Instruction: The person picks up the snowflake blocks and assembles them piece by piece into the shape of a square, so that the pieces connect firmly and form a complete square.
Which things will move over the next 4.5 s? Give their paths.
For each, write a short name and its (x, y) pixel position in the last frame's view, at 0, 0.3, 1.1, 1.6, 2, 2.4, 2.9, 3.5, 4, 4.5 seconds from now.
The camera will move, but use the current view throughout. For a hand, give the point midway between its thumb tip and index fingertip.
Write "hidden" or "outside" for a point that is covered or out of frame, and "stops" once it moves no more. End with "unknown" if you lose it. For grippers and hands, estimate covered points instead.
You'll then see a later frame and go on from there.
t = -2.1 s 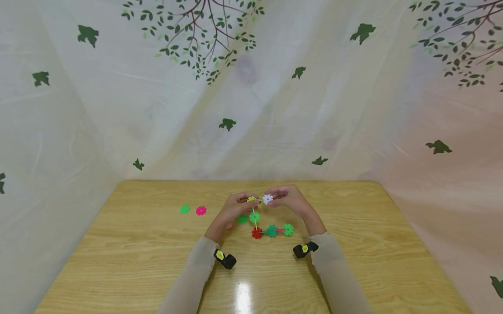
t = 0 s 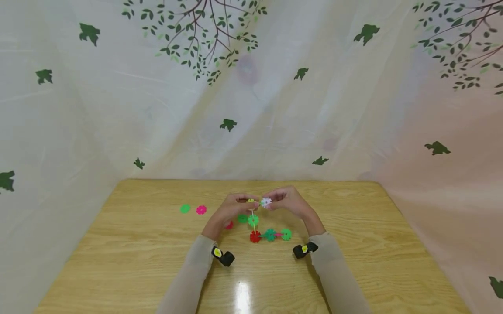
multicolored snowflake block assembly: (253, 221) (247, 220) (233, 221) (232, 221) (232, 222) (234, 222) stops
white snowflake block: (266, 202) (260, 202) (247, 204) (246, 202) (244, 202) (246, 203) stops
green snowflake block: (243, 219) (243, 219) (243, 219) (241, 222) (247, 221) (253, 218) (256, 209) (258, 199) stops
left hand: (259, 202) (253, 202) (241, 202) (241, 202) (240, 202) (243, 202) stops
right hand: (266, 201) (261, 200) (250, 220) (245, 221) (250, 222) (256, 218) (257, 207) (261, 200) stops

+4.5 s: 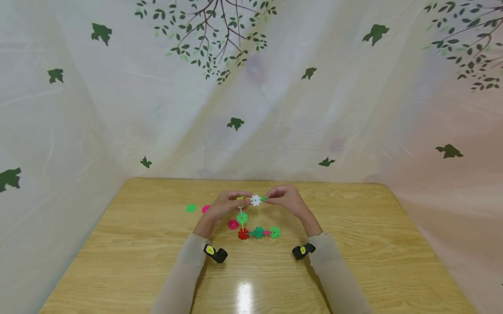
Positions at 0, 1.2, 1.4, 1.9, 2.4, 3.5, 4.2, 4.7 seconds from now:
multicolored snowflake block assembly: (242, 218) (243, 218) (244, 219) (245, 217) (245, 210) (241, 203) stops
white snowflake block: (255, 200) (257, 200) (257, 200) (259, 199) (255, 190) (251, 185) stops
green snowflake block: (264, 199) (265, 198) (266, 199) (268, 197) (263, 189) (259, 184) stops
pink snowflake block: (233, 224) (233, 224) (233, 224) (233, 224) (233, 224) (233, 224) (238, 235) (245, 240)
left hand: (252, 198) (253, 199) (253, 199) (255, 198) (252, 190) (249, 185) stops
right hand: (266, 200) (265, 200) (266, 200) (265, 198) (266, 193) (233, 227) (237, 238) (244, 242)

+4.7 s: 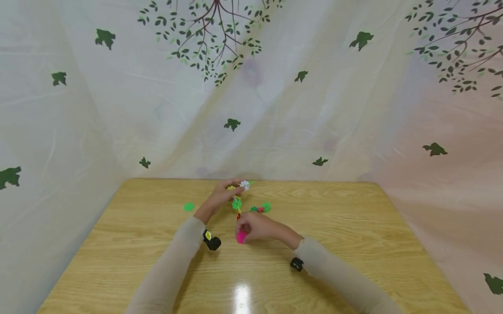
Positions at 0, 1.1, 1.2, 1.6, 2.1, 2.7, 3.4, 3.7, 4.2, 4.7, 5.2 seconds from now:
pink snowflake block: (241, 237) (262, 204) (265, 199) (267, 186) (265, 185) (262, 187) stops
right hand: (241, 239) (262, 201) (265, 196) (268, 183) (265, 182) (264, 184) stops

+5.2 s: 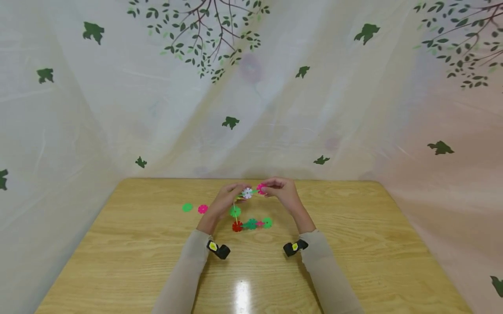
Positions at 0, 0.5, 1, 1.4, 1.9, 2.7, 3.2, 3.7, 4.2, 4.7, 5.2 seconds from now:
multicolored snowflake block assembly: (236, 212) (242, 229) (249, 241) (250, 245) (250, 246) (250, 246) (255, 241) (257, 232) (257, 228) stops
white snowflake block: (248, 193) (243, 206) (242, 219) (238, 224) (238, 226) (238, 226) (241, 222) (242, 214) (243, 210) stops
green snowflake block: (255, 191) (249, 200) (245, 211) (241, 217) (239, 219) (239, 218) (241, 215) (242, 207) (243, 203) stops
pink snowflake block: (262, 188) (255, 194) (248, 204) (244, 209) (241, 211) (242, 211) (242, 208) (243, 200) (243, 196) stops
yellow snowflake block: hidden hidden (236, 197) (236, 197) (234, 197) (240, 200) (248, 200) (253, 196) stops
left hand: (249, 186) (248, 197) (246, 205) (242, 211) (241, 213) (241, 213) (242, 209) (242, 202) (244, 197) stops
right hand: (263, 186) (254, 190) (246, 197) (241, 195) (236, 197) (243, 199) (248, 198) (255, 195) stops

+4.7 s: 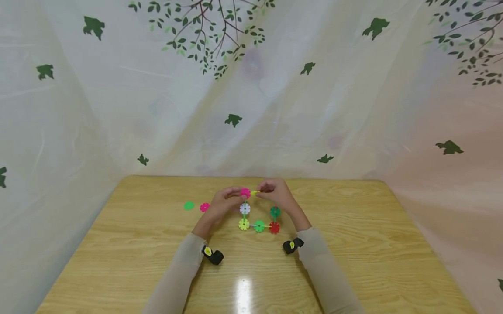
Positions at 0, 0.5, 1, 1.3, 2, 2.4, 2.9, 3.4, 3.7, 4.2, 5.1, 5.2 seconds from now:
multicolored snowflake block assembly: (259, 226) (262, 227) (264, 226) (265, 226) (265, 226) (263, 230) (253, 244) (241, 257) stops
white snowflake block: (245, 208) (248, 209) (249, 208) (249, 209) (249, 210) (246, 214) (235, 230) (222, 240) (222, 241) (222, 241) (222, 237) (222, 236)
green snowflake block: (245, 201) (248, 201) (248, 201) (248, 201) (249, 202) (245, 206) (234, 222) (222, 232) (222, 232) (223, 233) (222, 227) (223, 228)
pink snowflake block: (245, 193) (248, 193) (248, 193) (248, 193) (248, 193) (244, 198) (233, 213) (222, 223) (222, 223) (223, 225) (223, 218) (224, 219)
yellow snowflake block: (255, 192) (256, 193) (255, 192) (255, 193) (255, 193) (252, 197) (241, 213) (230, 223) (231, 224) (231, 225) (231, 219) (231, 220)
pink snowflake block: (204, 208) (204, 208) (204, 208) (204, 208) (204, 208) (204, 208) (204, 208) (204, 208) (204, 208) (207, 207) (242, 204) (242, 208)
left hand: (247, 194) (248, 193) (250, 195) (250, 196) (250, 196) (247, 200) (235, 215) (225, 225) (224, 225) (225, 227) (227, 220) (227, 219)
right hand: (257, 193) (257, 193) (257, 193) (257, 193) (255, 194) (253, 198) (247, 197) (223, 198) (212, 201) (208, 209) (242, 205) (243, 209)

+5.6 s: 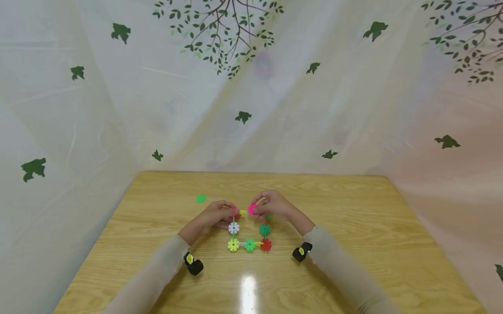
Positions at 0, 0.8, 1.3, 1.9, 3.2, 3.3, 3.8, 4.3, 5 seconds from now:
multicolored snowflake block assembly: (250, 245) (256, 242) (257, 240) (260, 242) (243, 247) (241, 248) (235, 251) stops
white snowflake block: (233, 228) (237, 228) (239, 225) (240, 228) (226, 230) (224, 231) (218, 235) stops
green snowflake block: (233, 220) (236, 219) (238, 217) (238, 219) (226, 222) (225, 223) (219, 226) stops
pink snowflake block: (235, 212) (237, 211) (238, 209) (239, 211) (229, 212) (227, 214) (221, 218) stops
yellow snowflake block: (243, 212) (244, 210) (245, 207) (246, 209) (236, 213) (233, 215) (228, 219) stops
pink snowflake block: (252, 210) (252, 210) (252, 208) (252, 209) (242, 214) (240, 215) (235, 220) stops
green snowflake block: (201, 199) (201, 199) (201, 199) (201, 199) (201, 199) (201, 199) (201, 199) (201, 199) (224, 198)
left hand: (238, 210) (239, 210) (243, 207) (243, 208) (234, 211) (232, 212) stops
right hand: (253, 208) (253, 208) (253, 205) (252, 205) (245, 196) (239, 194) (211, 194) (203, 199) (225, 199)

